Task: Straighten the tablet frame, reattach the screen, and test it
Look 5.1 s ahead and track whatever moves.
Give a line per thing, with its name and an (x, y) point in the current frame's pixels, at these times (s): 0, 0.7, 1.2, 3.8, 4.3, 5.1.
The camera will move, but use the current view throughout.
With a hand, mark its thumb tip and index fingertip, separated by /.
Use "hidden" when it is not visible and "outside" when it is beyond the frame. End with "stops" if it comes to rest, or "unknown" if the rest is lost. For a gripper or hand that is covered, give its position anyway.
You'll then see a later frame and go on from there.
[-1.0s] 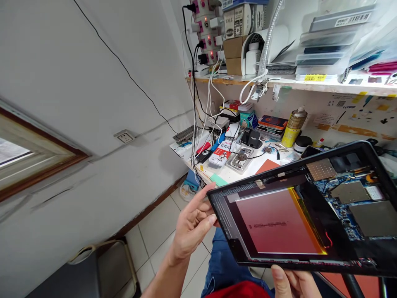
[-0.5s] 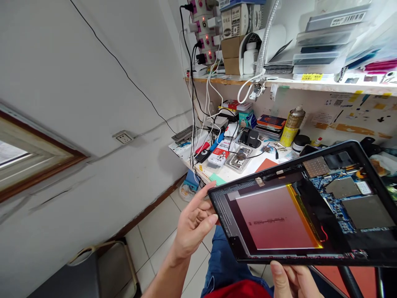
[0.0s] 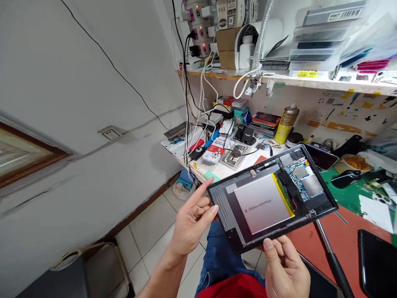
tablet frame with battery and circuit board: (272, 199) (259, 201) (255, 202) hidden (281, 199) (284, 199)
right hand: (267, 239)/(264, 237) (263, 235)/(258, 231) (261, 236)/(253, 231) unknown

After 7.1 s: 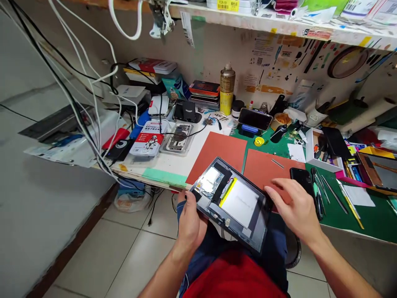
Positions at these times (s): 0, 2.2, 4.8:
tablet frame with battery and circuit board: (231, 204) (232, 207) (241, 172)
tablet screen panel with orange ribbon cable: (381, 173) (381, 173) (345, 182)
right hand: (265, 192)/(262, 189) (243, 172)/(244, 177) outside

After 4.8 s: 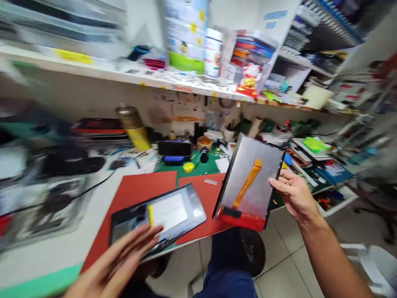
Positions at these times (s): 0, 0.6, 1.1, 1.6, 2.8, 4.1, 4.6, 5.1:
tablet frame with battery and circuit board: (159, 219) (144, 235) (155, 231) (167, 245) (150, 233) stops
tablet screen panel with orange ribbon cable: (250, 182) outside outside outside (119, 174) (108, 159) (108, 160) (106, 164)
left hand: (140, 241)/(154, 216) outside outside outside (110, 194)/(122, 202) (102, 187)/(103, 197) (103, 187)/(104, 199) (99, 187)/(101, 200)
right hand: (268, 180)/(267, 172) (135, 274)/(136, 286) (111, 284)/(116, 291) outside/(169, 275) (141, 199)/(154, 211) (153, 223)/(157, 225) (154, 222)/(156, 226) (148, 227)/(156, 227)

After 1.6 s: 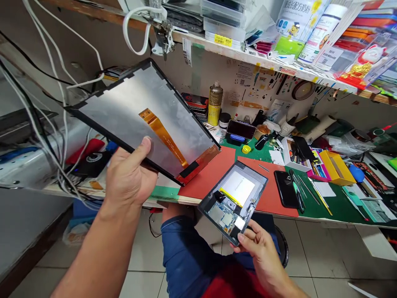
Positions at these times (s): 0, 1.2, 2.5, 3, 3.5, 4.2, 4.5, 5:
tablet frame with battery and circuit board: (234, 199) (216, 186) stops
tablet screen panel with orange ribbon cable: (147, 123) (226, 132) (212, 121) (212, 123) (211, 125) stops
left hand: (156, 136)/(147, 125) (218, 144)/(218, 154) (207, 139)/(204, 147) (206, 140)/(204, 148) (206, 139)/(202, 149) (206, 140)/(198, 153) stops
right hand: (238, 231)/(234, 220) (231, 156)/(233, 169) (220, 180)/(223, 182) (221, 180)/(223, 183) (220, 181)/(226, 183) (221, 182)/(227, 186) (221, 178)/(224, 182) (221, 178)/(225, 183)

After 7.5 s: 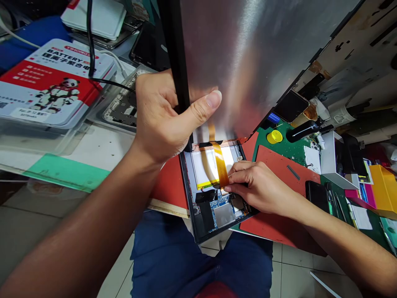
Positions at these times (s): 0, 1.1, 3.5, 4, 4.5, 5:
tablet screen panel with orange ribbon cable: (246, 58) (246, 60) (247, 55) (243, 61) (235, 67) (221, 141)
left hand: (224, 97)/(189, 125) (225, 96)/(199, 129) (220, 96)/(198, 115) (220, 99)/(202, 117) (218, 101)/(212, 112) (224, 158)/(245, 147)
right hand: (226, 186)/(230, 197) (227, 191)/(235, 198) (226, 193)/(237, 181) (249, 183)/(245, 178) (315, 269)/(309, 264) (300, 281)/(285, 264)

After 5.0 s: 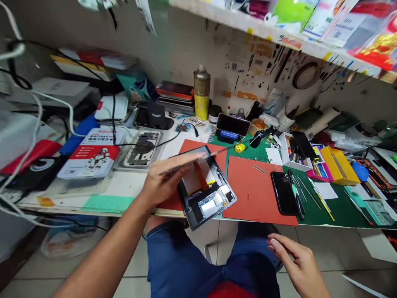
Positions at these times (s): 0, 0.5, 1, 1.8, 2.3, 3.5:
tablet frame with battery and circuit board: (205, 194) (204, 184) (201, 187) (204, 189) (204, 188) (200, 185)
tablet screen panel with orange ribbon cable: (195, 161) (212, 197) (205, 189) (205, 187) (203, 187) (200, 184)
left hand: (189, 168)/(198, 160) (196, 204)/(214, 198) (162, 199)/(189, 185) (183, 223)/(177, 197) (195, 238)/(175, 204) (195, 230)/(190, 211)
right hand: (272, 243)/(266, 239) (241, 213)/(228, 213) (223, 206)/(218, 206) (216, 202)/(218, 204) (218, 208)/(220, 215) (237, 207)/(238, 197)

